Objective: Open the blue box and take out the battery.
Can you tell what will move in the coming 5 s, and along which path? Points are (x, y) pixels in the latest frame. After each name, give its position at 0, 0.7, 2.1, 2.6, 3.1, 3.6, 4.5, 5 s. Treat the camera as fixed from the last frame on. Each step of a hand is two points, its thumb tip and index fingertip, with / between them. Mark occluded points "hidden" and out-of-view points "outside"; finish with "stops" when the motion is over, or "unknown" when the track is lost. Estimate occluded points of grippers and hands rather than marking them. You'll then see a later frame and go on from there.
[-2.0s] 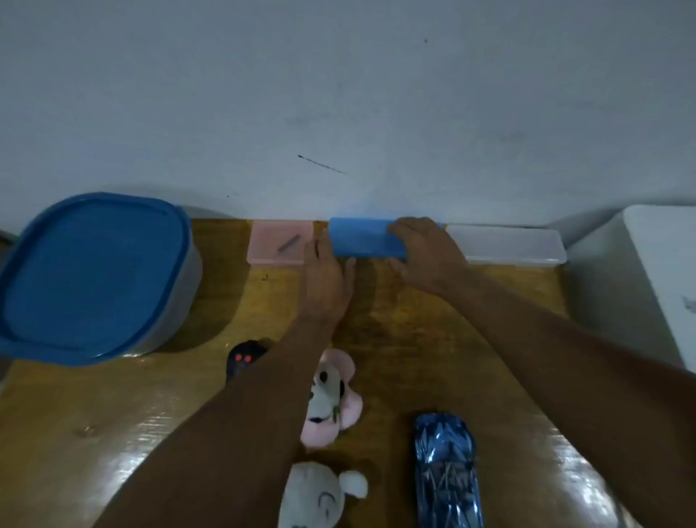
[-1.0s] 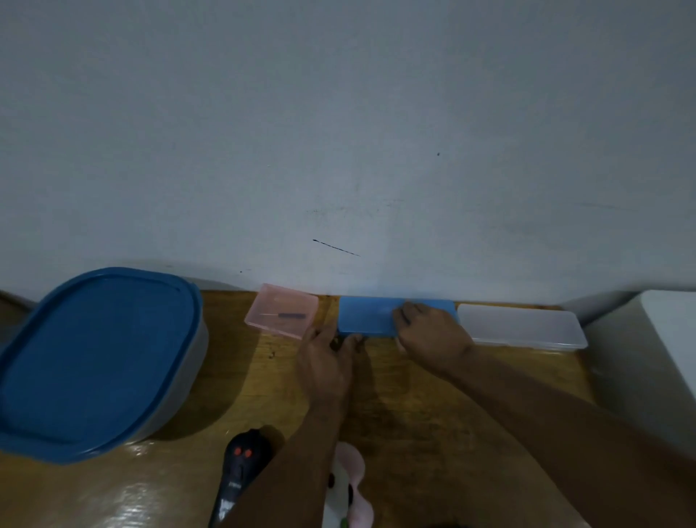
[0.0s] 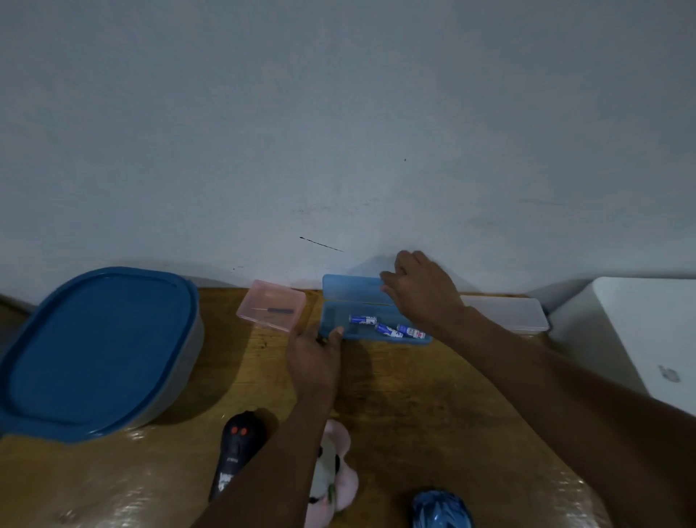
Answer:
bunch of three blue and white batteries: (388, 328) (368, 323) (372, 320) (379, 370) (362, 375) (382, 371) stops
right hand: (396, 296)/(398, 291) (377, 314)/(376, 299) (362, 315)/(378, 321) (370, 375)/(374, 355) (351, 378)/(362, 363) (378, 337)/(380, 328) (418, 289)/(433, 264) (420, 331)/(416, 322)

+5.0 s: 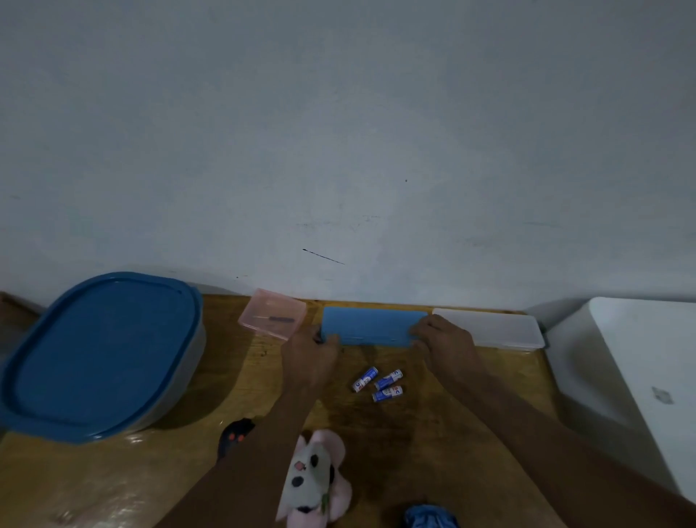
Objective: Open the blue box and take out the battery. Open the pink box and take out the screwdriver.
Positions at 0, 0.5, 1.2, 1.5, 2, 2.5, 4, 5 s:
pink plastic box: (273, 315) (273, 315) (273, 315) (263, 311) (262, 324) (261, 324) (269, 314) (269, 329)
left hand: (330, 332)/(328, 330) (330, 325)/(326, 329) (247, 344)/(254, 349) (243, 335)/(243, 315) (244, 340)/(252, 323) (245, 339)/(254, 332) (241, 337)/(256, 344) (235, 354)/(239, 349)
right hand: (417, 346)/(413, 336) (421, 365)/(414, 351) (348, 341)/(341, 325) (277, 323)/(273, 307) (271, 342)/(281, 329) (277, 349)/(291, 325) (282, 330)/(285, 319) (313, 331)/(297, 305)

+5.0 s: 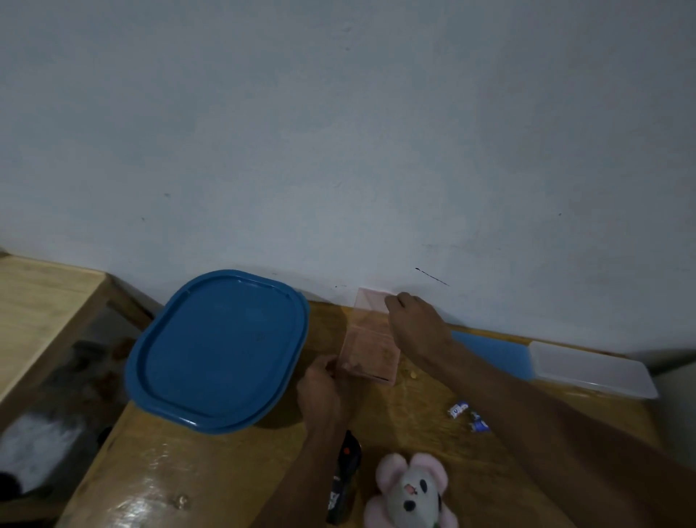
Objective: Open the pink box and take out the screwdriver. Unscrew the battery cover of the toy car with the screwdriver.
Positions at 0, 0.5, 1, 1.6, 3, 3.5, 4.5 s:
pink plastic box: (371, 343) (373, 341) (374, 337) (376, 342) (397, 366) stops
small black screwdriver: (371, 377) (371, 377) (374, 368) (378, 359) outside outside hidden
left hand: (337, 364)/(338, 358) (338, 365)/(339, 358) (343, 364)/(343, 366) (345, 365)/(344, 374) outside outside outside
right hand: (413, 350)/(399, 322) (382, 349)/(370, 349) (356, 367)/(369, 380) (378, 368)/(369, 365) outside outside outside

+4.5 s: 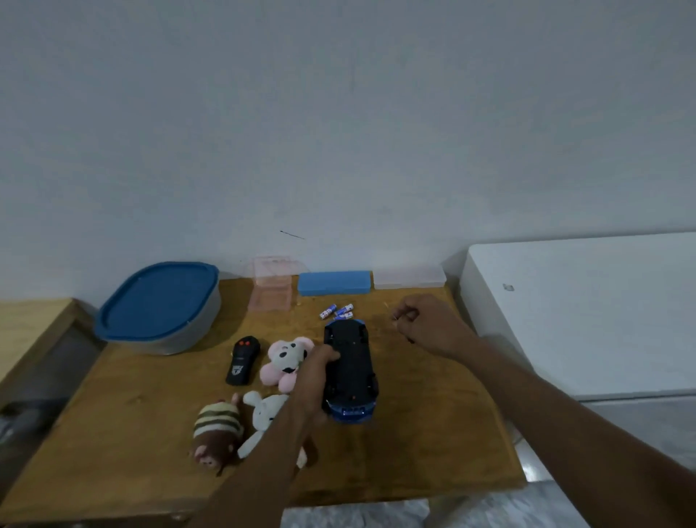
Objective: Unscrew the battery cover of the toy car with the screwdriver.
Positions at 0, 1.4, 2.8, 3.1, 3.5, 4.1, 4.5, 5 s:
small black screwdriver: (402, 324) (387, 277) (378, 236) (379, 240) (381, 247) (376, 251) (375, 254) (380, 250)
blue toy car: (349, 369) (373, 347) (367, 295) (370, 301) (372, 305) stops
black battery cover: (350, 367) (373, 343) (367, 289) (369, 295) (371, 298) stops
left hand: (341, 356)/(356, 356) (395, 380)/(358, 296) (379, 332)/(350, 245) (382, 338)/(352, 250) (382, 343)/(356, 253) (382, 346)/(354, 255) stops
right hand: (394, 323)/(393, 322) (388, 279)/(381, 282) (379, 242)/(380, 223) (379, 241)/(380, 228) (384, 239)/(378, 220) (385, 242)/(373, 220) stops

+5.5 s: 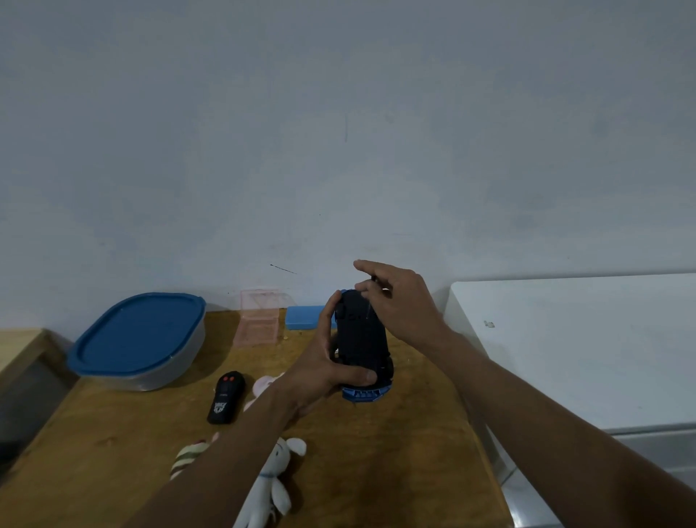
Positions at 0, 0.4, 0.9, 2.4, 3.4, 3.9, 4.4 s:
small black screwdriver: (372, 288) (360, 297) (373, 355) (452, 447) (452, 459) stops
blue toy car: (363, 344) (351, 349) (349, 431) (403, 448) (384, 387) (344, 365) (329, 391)
black battery cover: (362, 337) (350, 342) (349, 425) (402, 443) (384, 382) (342, 356) (326, 378)
left hand: (376, 382)/(350, 293) (364, 386)/(338, 298) (355, 477)/(340, 375) (414, 490)/(381, 399) (393, 422)/(368, 338) (350, 399)/(330, 314) (332, 425)/(315, 338)
right hand: (372, 281)/(358, 258) (363, 289)/(352, 262) (376, 354)/(376, 342) (442, 447)/(448, 438) (392, 349)/(390, 343) (344, 335)/(334, 328) (329, 354)/(321, 348)

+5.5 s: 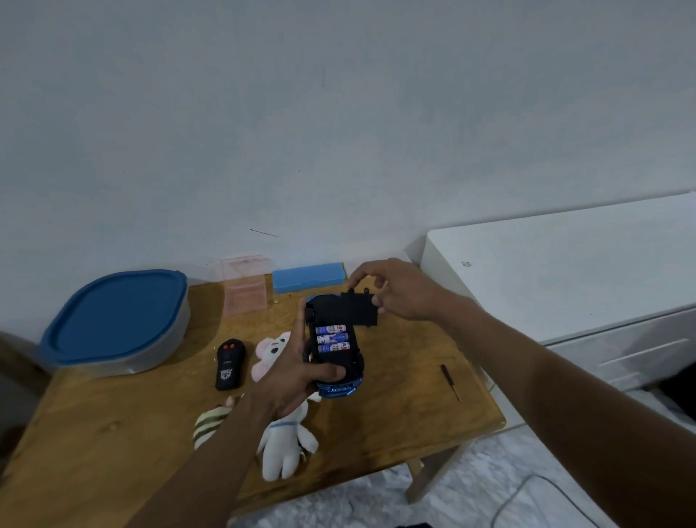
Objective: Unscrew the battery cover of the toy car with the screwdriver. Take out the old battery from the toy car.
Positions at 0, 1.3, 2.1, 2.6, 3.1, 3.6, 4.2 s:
blue toy car: (334, 344) (389, 369) (343, 332) (342, 322) (347, 330) (349, 328) (361, 344)
black battery cover: (359, 308) (427, 393) stops
blue and white battery: (332, 329) (385, 355) (338, 320) (337, 309) (338, 315) (359, 296) hidden
left hand: (342, 380)/(314, 299) (403, 399)/(364, 331) (355, 360)/(313, 295) (356, 346)/(310, 281) (361, 358)/(320, 290) (359, 357)/(321, 286) (366, 371)/(352, 295)
right hand: (377, 299)/(350, 286) (440, 384)/(414, 362) (355, 305)/(350, 311) (352, 303)/(355, 310) (337, 301)/(341, 303) (365, 287)/(360, 278) (361, 332)/(347, 329)

